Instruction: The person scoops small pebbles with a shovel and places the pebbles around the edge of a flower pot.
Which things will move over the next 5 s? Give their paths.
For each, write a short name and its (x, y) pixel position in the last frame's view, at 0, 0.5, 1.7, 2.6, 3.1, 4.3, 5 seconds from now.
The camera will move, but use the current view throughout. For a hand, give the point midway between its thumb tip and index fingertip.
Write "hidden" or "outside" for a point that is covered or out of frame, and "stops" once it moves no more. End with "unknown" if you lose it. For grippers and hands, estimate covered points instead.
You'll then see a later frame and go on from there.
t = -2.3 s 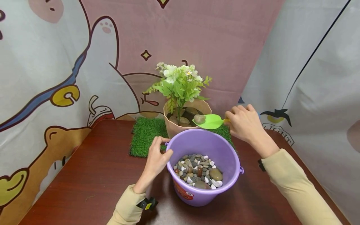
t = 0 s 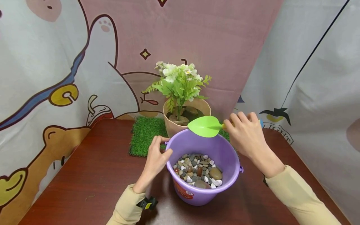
green toy shovel with yellow and blue handle: (214, 127) (212, 141) (204, 157) (198, 163) (198, 164) (197, 164) (195, 162)
right hand: (232, 125) (232, 135) (214, 147) (210, 154) (210, 158) (208, 155) (207, 155)

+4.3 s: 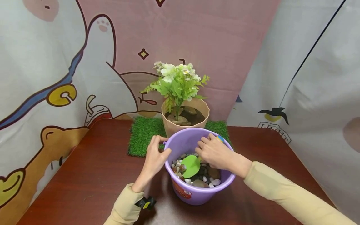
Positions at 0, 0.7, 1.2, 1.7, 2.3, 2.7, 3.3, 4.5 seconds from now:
green toy shovel with yellow and blue handle: (195, 163) (194, 161) (199, 155) (205, 144) (210, 131) (214, 123) (221, 117) (226, 110)
scoop of white and tan pebbles: (181, 167) (180, 169) (184, 162) (190, 148) (196, 133) (199, 125) (206, 117) (211, 113)
right hand: (206, 155) (206, 154) (212, 149) (218, 140) (225, 128) (228, 121) (234, 115) (241, 108)

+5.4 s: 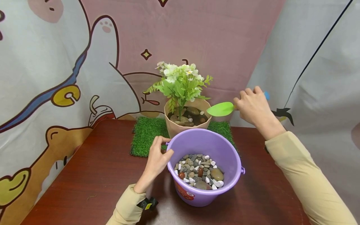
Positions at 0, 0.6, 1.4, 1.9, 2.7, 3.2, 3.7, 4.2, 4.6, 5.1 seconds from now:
green toy shovel with yellow and blue handle: (228, 108) (227, 114) (212, 146) (212, 156) (213, 163) (213, 162) (200, 163) (198, 165) stops
right hand: (244, 105) (243, 109) (230, 138) (224, 148) (223, 152) (222, 151) (211, 154) (210, 157) (208, 159) (208, 159)

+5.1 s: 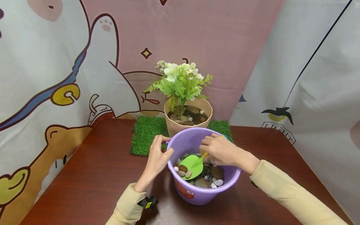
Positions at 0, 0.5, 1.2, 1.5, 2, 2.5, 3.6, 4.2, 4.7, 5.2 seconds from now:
green toy shovel with yellow and blue handle: (196, 163) (200, 160) (201, 158) (202, 156) (207, 147) (213, 131) (222, 117) (224, 112) (224, 108) (223, 106)
scoop of reddish-brown and beige pebbles: (183, 171) (184, 168) (185, 166) (186, 163) (190, 152) (196, 132) (205, 115) (209, 111) (207, 109) hidden
right hand: (208, 158) (212, 154) (214, 153) (215, 151) (221, 143) (227, 130) (234, 117) (238, 111) (237, 107) (238, 105)

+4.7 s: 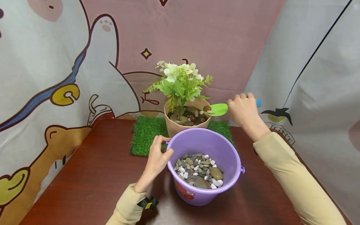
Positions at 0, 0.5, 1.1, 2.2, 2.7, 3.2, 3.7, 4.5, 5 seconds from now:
green toy shovel with yellow and blue handle: (223, 109) (222, 107) (223, 108) (214, 152) (212, 155) (213, 157) (212, 158) (199, 162) (197, 163)
right hand: (236, 108) (238, 105) (239, 110) (229, 146) (222, 148) (226, 151) (225, 151) (212, 158) (210, 158)

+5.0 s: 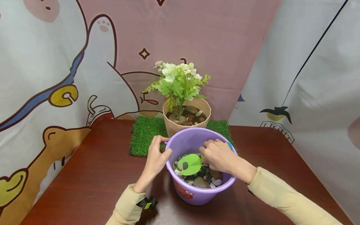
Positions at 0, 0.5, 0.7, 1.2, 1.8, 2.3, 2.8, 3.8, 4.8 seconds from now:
green toy shovel with yellow and blue handle: (196, 162) (197, 163) (197, 161) (198, 160) (202, 157) (210, 140) (221, 120) (221, 106) (214, 137)
pair of gray and beige pebbles: (183, 167) (182, 168) (182, 167) (182, 165) (185, 161) (192, 143) (205, 119) hidden hidden
right hand: (209, 157) (208, 158) (209, 157) (211, 155) (216, 153) (225, 139) (235, 120) (236, 104) (232, 131)

